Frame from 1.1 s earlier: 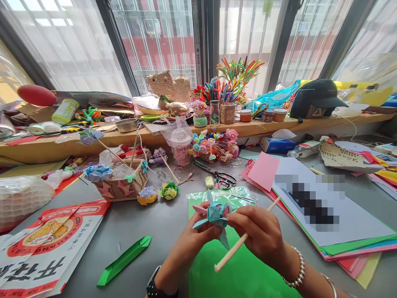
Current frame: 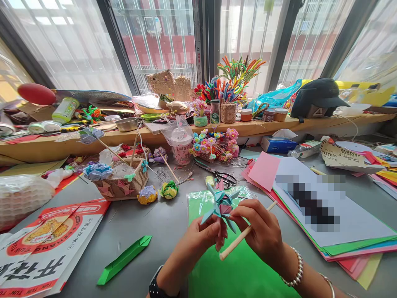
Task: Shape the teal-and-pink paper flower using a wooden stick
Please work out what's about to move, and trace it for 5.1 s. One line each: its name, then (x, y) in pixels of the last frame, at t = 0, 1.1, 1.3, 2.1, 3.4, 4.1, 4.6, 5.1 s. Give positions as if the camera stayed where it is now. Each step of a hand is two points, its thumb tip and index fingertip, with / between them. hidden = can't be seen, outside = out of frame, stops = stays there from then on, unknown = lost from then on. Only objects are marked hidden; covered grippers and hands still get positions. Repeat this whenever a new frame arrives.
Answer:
wooden stick: (250, 228) (247, 214) (242, 215) (244, 210) (239, 203) (242, 203) (245, 219) (248, 226)
left hand: (220, 223)/(222, 234) (227, 237)/(224, 223) (226, 221)/(229, 227) (229, 226)/(231, 229) (213, 226)/(222, 219) (212, 223)/(220, 218) (210, 216)/(209, 214) (223, 219)/(223, 219)
right hand: (236, 216)/(231, 218) (234, 205)/(233, 211) (230, 209)/(229, 215) (226, 212)/(231, 216) (225, 209)/(233, 216) (227, 206)/(230, 212) (229, 214)/(228, 212) (230, 217)/(226, 221)

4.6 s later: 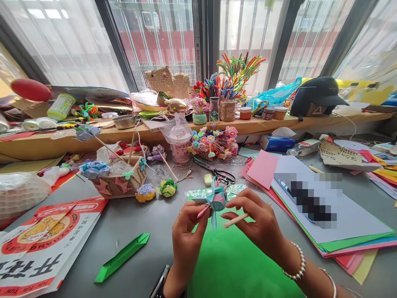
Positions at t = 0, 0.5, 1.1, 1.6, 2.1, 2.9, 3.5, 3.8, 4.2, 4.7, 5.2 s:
teal-and-pink paper flower: (216, 199) (218, 202) (217, 203) (210, 201) (208, 203) (215, 213) (217, 213) (218, 214) (218, 217) (221, 222) (219, 215)
wooden stick: (244, 217) (246, 224) (246, 222) (250, 219) (249, 226) (250, 215) (248, 210) (244, 210) (245, 212) (243, 217) (243, 208)
left hand: (208, 213)/(208, 211) (221, 217)/(222, 216) (216, 217)/(217, 223) (205, 215)/(206, 226) (205, 214)/(193, 187) (210, 226)/(201, 194) (215, 226)/(211, 205) (215, 231)/(214, 206) (214, 231)/(214, 209) (218, 238)/(220, 215) (214, 223)/(216, 204)
right hand: (227, 212)/(227, 210) (229, 214)/(225, 219) (230, 214)/(228, 216) (230, 211)/(225, 207) (229, 213)/(225, 213) (231, 219)/(223, 206) (230, 215)/(226, 206) (228, 216)/(225, 212) (229, 218)/(225, 215) (228, 222)/(231, 225) (228, 225)/(227, 213)

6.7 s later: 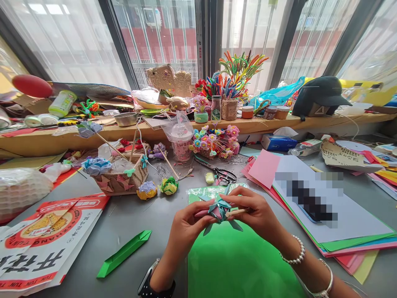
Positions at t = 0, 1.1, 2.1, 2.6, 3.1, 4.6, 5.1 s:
teal-and-pink paper flower: (219, 211) (219, 211) (207, 203) (214, 193) (212, 200) (212, 205) (215, 207)
wooden stick: (242, 212) (250, 217) (249, 216) (249, 202) (244, 204) (244, 214) (241, 213)
left hand: (217, 217)/(216, 205) (204, 217)/(188, 180) (203, 200)/(206, 203) (195, 195)/(204, 200) (214, 215)/(220, 208) (205, 212)/(209, 214) (217, 215)/(220, 210)
right hand: (228, 217)/(220, 197) (233, 218)/(225, 201) (230, 216)/(223, 207) (233, 203)/(231, 200) (227, 206)/(229, 208) (227, 218)/(221, 213) (224, 214)/(220, 212)

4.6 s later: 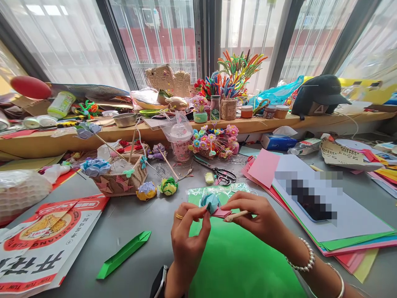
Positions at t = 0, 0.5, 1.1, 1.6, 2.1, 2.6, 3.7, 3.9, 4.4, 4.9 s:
teal-and-pink paper flower: (212, 205) (215, 207) (216, 210) (216, 213) (217, 216) (216, 212) (216, 206) (217, 202) (216, 204) (218, 198)
wooden stick: (243, 214) (241, 213) (241, 218) (242, 216) (242, 215) (242, 217) (243, 213) (242, 221) (241, 218) (246, 226)
left hand: (204, 213)/(208, 214) (217, 215)/(220, 210) (216, 217)/(219, 213) (216, 217)/(219, 215) (213, 214)/(220, 213) (213, 218)/(220, 211) (210, 214)/(217, 208) (211, 213)/(211, 205) (206, 211)/(213, 207) (214, 215)/(218, 217)

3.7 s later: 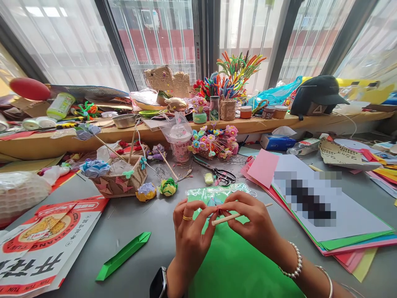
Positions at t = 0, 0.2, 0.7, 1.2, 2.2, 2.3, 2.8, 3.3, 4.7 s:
teal-and-pink paper flower: (215, 206) (216, 202) (216, 205) (217, 198) (205, 197) (204, 197) (205, 204) (208, 202) (222, 223)
wooden stick: (242, 214) (241, 222) (240, 218) (245, 226) (244, 213) (243, 210) (241, 215) (241, 212) (240, 206)
left hand: (210, 214)/(216, 209) (210, 214)/(210, 205) (206, 212)/(212, 208) (214, 215)/(218, 217) (203, 205)/(198, 188) (202, 202)/(196, 189) (205, 203)/(197, 194) (204, 206)/(195, 187) (220, 219)/(218, 215)
right hand: (228, 212)/(217, 209) (226, 213)/(218, 209) (225, 213)/(215, 210) (229, 216)/(216, 207) (229, 212)/(221, 206) (227, 212)/(221, 200) (215, 221)/(216, 223) (222, 211)/(222, 222) (222, 217)/(222, 211)

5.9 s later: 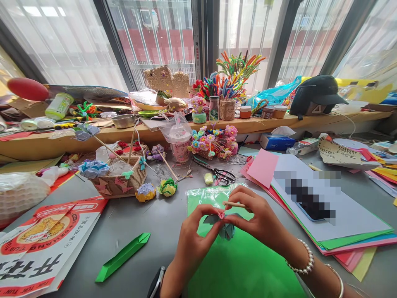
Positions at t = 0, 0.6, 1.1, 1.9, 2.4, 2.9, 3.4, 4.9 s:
teal-and-pink paper flower: (223, 224) (223, 225) (223, 225) (222, 225) (220, 220) (219, 221) (227, 239) (228, 239)
wooden stick: (241, 205) (240, 208) (240, 208) (242, 225) (242, 231) (241, 225) (239, 211) (241, 210)
left hand: (220, 220)/(220, 215) (220, 222)/(221, 221) (220, 222)/(221, 219) (218, 224)/(220, 226) (215, 223)/(221, 225) (216, 224)/(221, 224) (221, 226)/(220, 225) (220, 222)/(220, 221)
right hand: (223, 217)/(226, 212) (223, 219)/(225, 214) (223, 219)/(227, 215) (223, 227)/(224, 228) (226, 223)/(221, 228) (223, 224)/(222, 226) (220, 222)/(223, 224) (225, 220)/(223, 221)

